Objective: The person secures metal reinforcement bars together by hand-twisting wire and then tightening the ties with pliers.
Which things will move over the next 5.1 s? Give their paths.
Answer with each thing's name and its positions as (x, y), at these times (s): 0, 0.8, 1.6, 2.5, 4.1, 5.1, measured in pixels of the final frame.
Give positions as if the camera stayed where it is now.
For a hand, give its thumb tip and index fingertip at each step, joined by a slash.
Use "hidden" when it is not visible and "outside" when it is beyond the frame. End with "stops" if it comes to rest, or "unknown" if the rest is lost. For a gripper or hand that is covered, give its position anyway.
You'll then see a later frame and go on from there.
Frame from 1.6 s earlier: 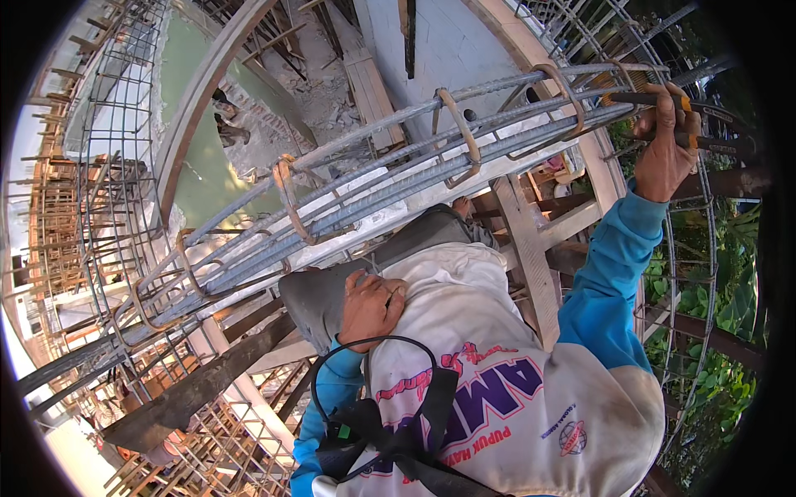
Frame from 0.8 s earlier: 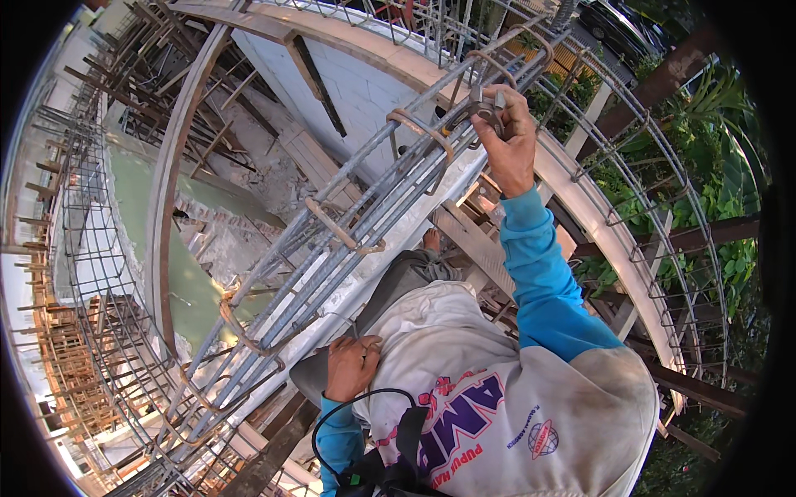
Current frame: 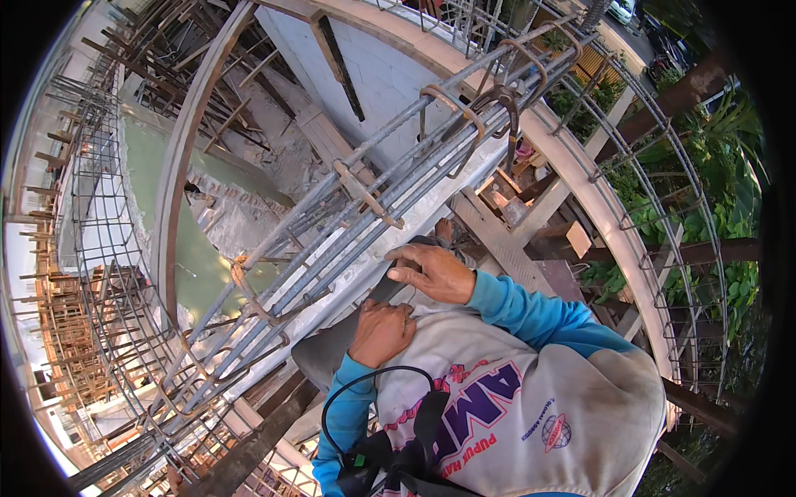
small coil of gray tie wire: (404, 326) (394, 293) (393, 243) (413, 245) (402, 255) (426, 265)
left hand: (409, 321)/(409, 314) (403, 295)/(402, 289) (397, 233)/(387, 222) (392, 217)/(404, 229) (396, 236)/(402, 243) (449, 273)/(428, 260)
right hand: (398, 268)/(398, 262) (386, 239)/(388, 244) (404, 183)/(400, 175) (438, 248)/(433, 243) (426, 214)/(431, 196) (408, 231)/(413, 227)

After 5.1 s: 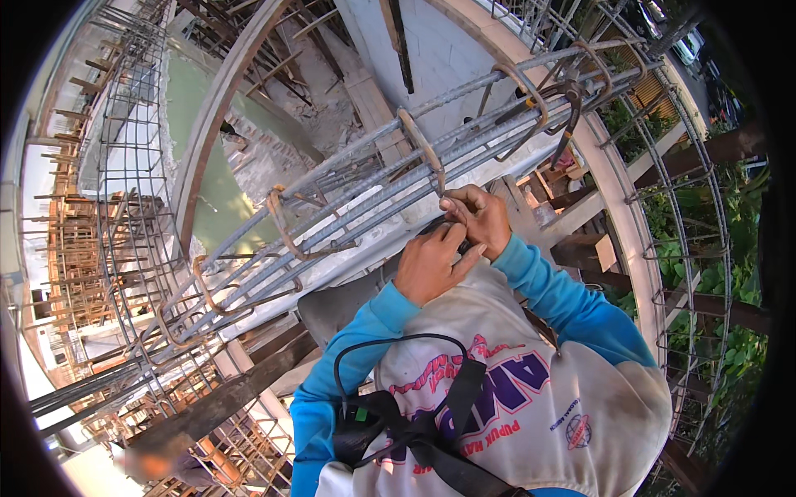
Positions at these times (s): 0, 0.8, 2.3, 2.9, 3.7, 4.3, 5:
metal pliers with yellow-trimmed handles: (572, 106) (572, 106) (514, 220) (485, 228) (485, 224) (468, 220) (484, 239)
small coil of gray tie wire: (458, 239) (491, 233) (432, 278) (441, 278) (456, 281) (472, 264) (495, 248)
left hand: (479, 251)/(461, 234) (429, 208)/(446, 200) (443, 218)/(448, 237) (452, 229)/(458, 241) (466, 231)/(465, 244) (479, 212)/(488, 214) (486, 211)/(494, 218)
right hand: (446, 201)/(451, 199) (460, 198)/(446, 209) (522, 238)/(517, 234) (495, 252)/(493, 223) (493, 238)/(497, 225) (498, 253)/(497, 268) (520, 264)/(494, 283)

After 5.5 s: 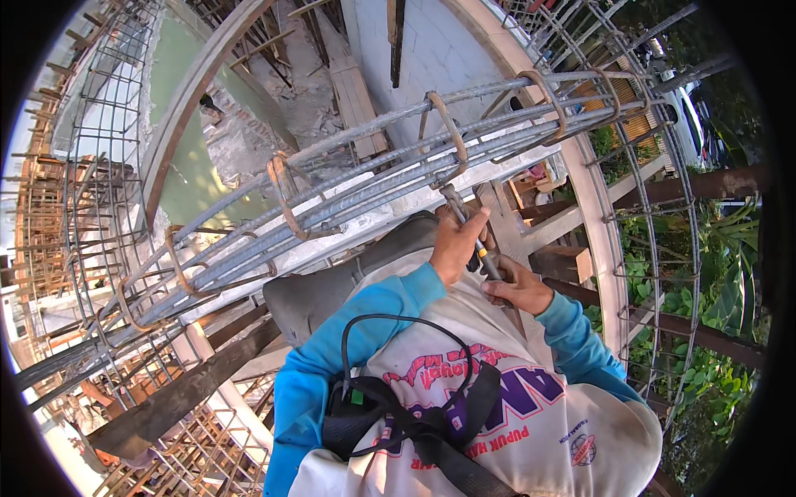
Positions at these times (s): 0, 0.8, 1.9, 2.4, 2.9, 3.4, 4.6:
metal pliers with yellow-trimmed handles: (474, 236) (473, 234) (482, 224) (486, 224) (476, 232) (460, 240) (622, 107)
small coil of gray tie wire: (474, 255) (492, 246) (485, 222) (497, 228) (457, 247) (419, 265) (345, 312)
left hand: (489, 210)/(486, 221) (480, 201)/(486, 212) (490, 205)/(498, 217) (488, 193)/(495, 203) (484, 201)/(475, 218) (445, 233)/(432, 242) (337, 274)/(351, 284)
right hand: (491, 277)/(488, 285) (484, 275)/(501, 263) (503, 263)/(490, 276) (488, 259)/(494, 247) (485, 268)/(477, 251) (483, 279)/(475, 264) (604, 92)/(613, 85)

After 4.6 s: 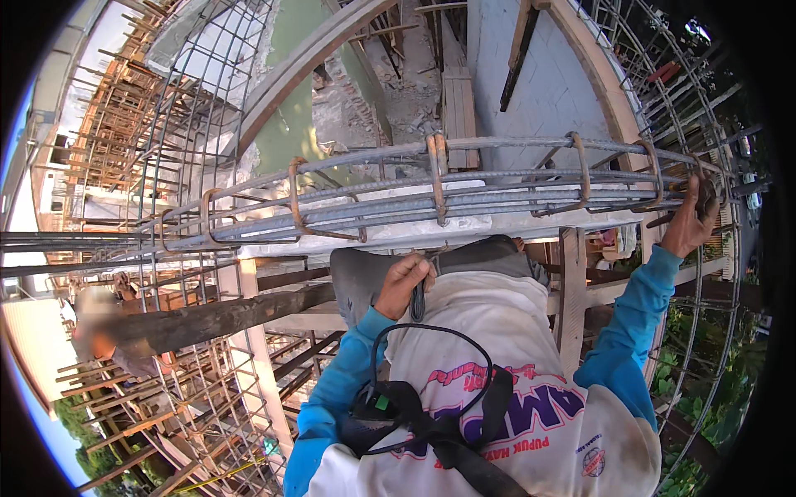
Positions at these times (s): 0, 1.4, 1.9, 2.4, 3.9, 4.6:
metal pliers with yellow-trimmed handles: (705, 196) (677, 200) stops
small coil of gray tie wire: (418, 298) (416, 311) (437, 306) (447, 304) (513, 236) (514, 252)
left hand: (425, 261)/(432, 275) (405, 273)/(415, 291) (447, 301)/(445, 292) (467, 283)/(463, 292) (511, 222)/(518, 210) (521, 224)/(526, 220)
right hand: (695, 178)/(703, 174) (428, 327)/(415, 314) (473, 232)/(456, 230) (516, 224)/(508, 218) (565, 192)/(556, 189) (528, 233)/(518, 236)

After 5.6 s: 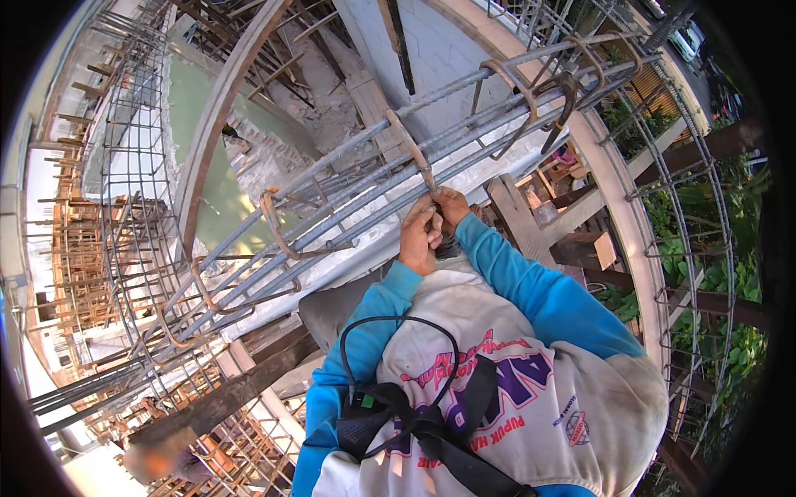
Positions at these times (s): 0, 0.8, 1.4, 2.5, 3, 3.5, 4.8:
small coil of gray tie wire: (443, 236) (453, 240) (445, 242) hidden (426, 228) (434, 227) (434, 227)
left hand: (430, 209)/(435, 195) (432, 212)/(437, 194) (432, 210)/(439, 201) (406, 214)/(425, 203) (432, 224)/(416, 199) (442, 223)/(414, 193) (435, 228)/(427, 190)
right hand: (431, 189)/(426, 197) (436, 162)/(432, 162) (425, 209)/(420, 223) (410, 207)/(420, 207) (439, 207)/(441, 195) (434, 183)/(428, 164) (458, 174)/(445, 169)

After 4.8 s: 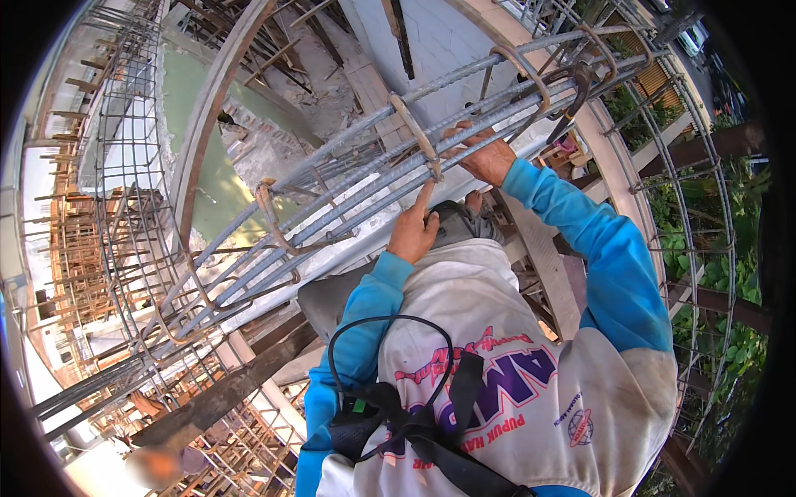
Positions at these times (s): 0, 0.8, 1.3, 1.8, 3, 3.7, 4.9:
metal pliers with yellow-trimmed handles: (578, 87) (578, 87) (578, 87) (578, 87) (578, 87) (578, 87) (700, 125)
left hand: (436, 217)/(429, 178) (425, 213)/(424, 192) (439, 220)/(431, 187) (435, 211)/(427, 187) (447, 193)/(448, 196) (445, 220)/(435, 196) (430, 213)/(434, 208)
right hand: (460, 162)/(448, 156) (455, 191)/(454, 175) (434, 185)/(433, 180) (435, 183)/(429, 183) (445, 190)/(446, 178) (441, 176)/(428, 188) (674, 111)/(687, 97)

